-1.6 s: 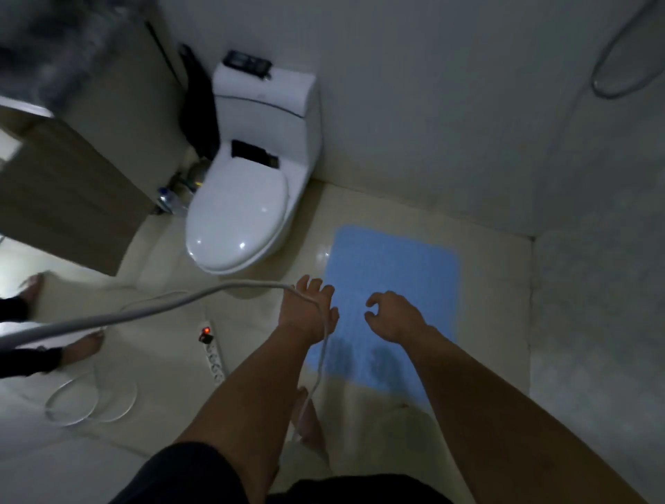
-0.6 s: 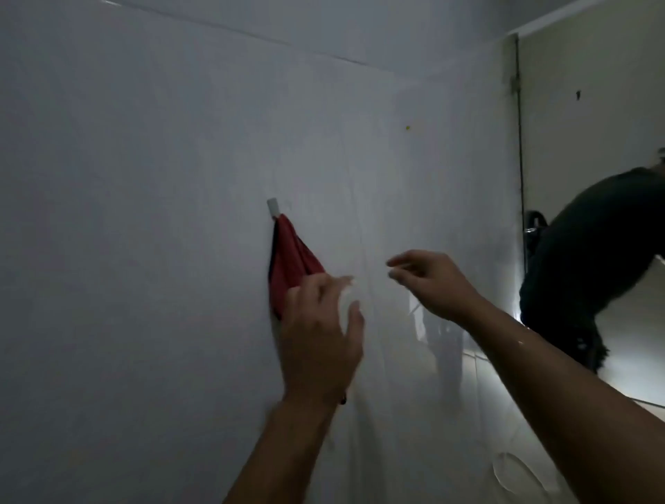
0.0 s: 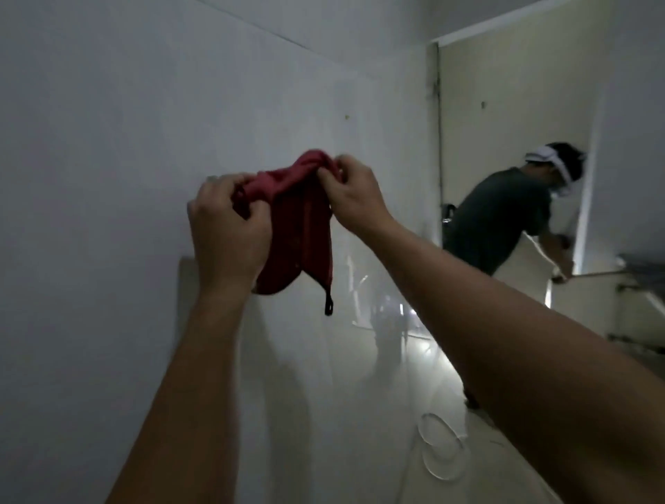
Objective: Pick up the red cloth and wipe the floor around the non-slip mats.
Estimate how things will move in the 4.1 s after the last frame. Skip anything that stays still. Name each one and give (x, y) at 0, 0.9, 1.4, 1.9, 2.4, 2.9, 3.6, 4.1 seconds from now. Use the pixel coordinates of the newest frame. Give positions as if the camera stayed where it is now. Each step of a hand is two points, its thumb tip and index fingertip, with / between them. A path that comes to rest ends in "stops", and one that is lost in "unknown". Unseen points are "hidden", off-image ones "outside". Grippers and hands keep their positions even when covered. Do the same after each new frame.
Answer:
red cloth with black trim: (297, 220) outside outside outside outside outside outside outside
left hand: (252, 200)/(252, 180) outside outside outside outside outside outside outside
right hand: (317, 171)/(323, 183) outside outside unknown

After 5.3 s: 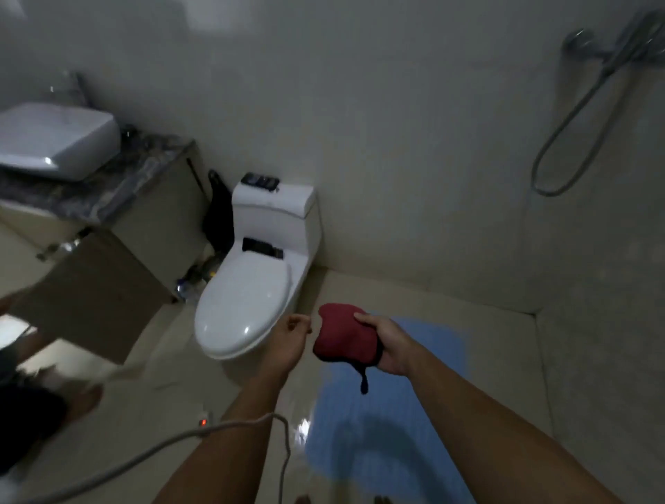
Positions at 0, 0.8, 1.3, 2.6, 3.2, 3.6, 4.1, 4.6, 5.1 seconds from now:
red cloth with black trim: (344, 336) (334, 410) (302, 424) (319, 339) (326, 314) (361, 305) (377, 311) (409, 318) (410, 318)
left hand: (306, 322)/(310, 326) (322, 468)/(310, 457) (322, 466)/(299, 455) (339, 394)/(336, 381) (351, 357)/(346, 347) (353, 357)/(346, 346) (352, 358)/(345, 346) (352, 360)/(345, 347) (394, 368)/(386, 353)
right hand: (353, 319)/(346, 326) (332, 405)/(331, 403) (307, 447)/(299, 437) (319, 350)/(318, 338) (331, 326)/(326, 313) (358, 308)/(359, 300) (379, 322)/(375, 311) (403, 326)/(406, 317) (406, 324)/(407, 318)

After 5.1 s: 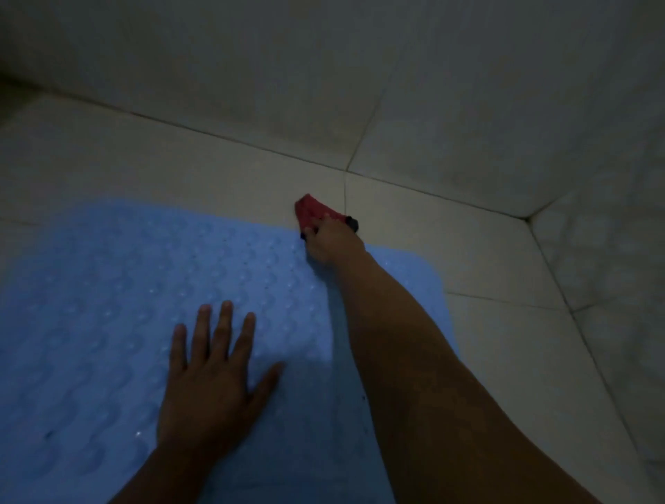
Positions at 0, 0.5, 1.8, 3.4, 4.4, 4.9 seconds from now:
red cloth with black trim: (320, 215) (469, 288) outside hidden outside outside
left hand: (273, 372)/(245, 322) (269, 369)/(243, 321) outside unknown
right hand: (309, 230)/(311, 218) (463, 311)/(468, 282) outside unknown

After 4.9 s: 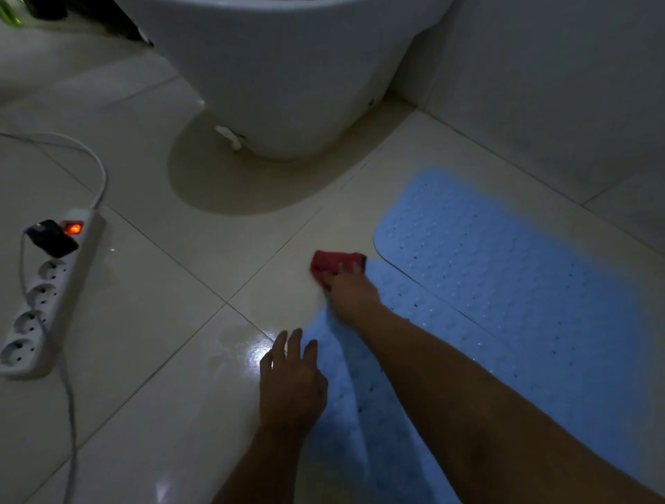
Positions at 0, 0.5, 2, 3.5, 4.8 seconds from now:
red cloth with black trim: (337, 266) (352, 233) (327, 251) hidden hidden
left hand: (315, 383)/(309, 352) (316, 357)/(307, 346) (330, 310)/(305, 295) unknown
right hand: (338, 294)/(322, 274) (343, 262)/(346, 232) (334, 275)/(324, 261) unknown

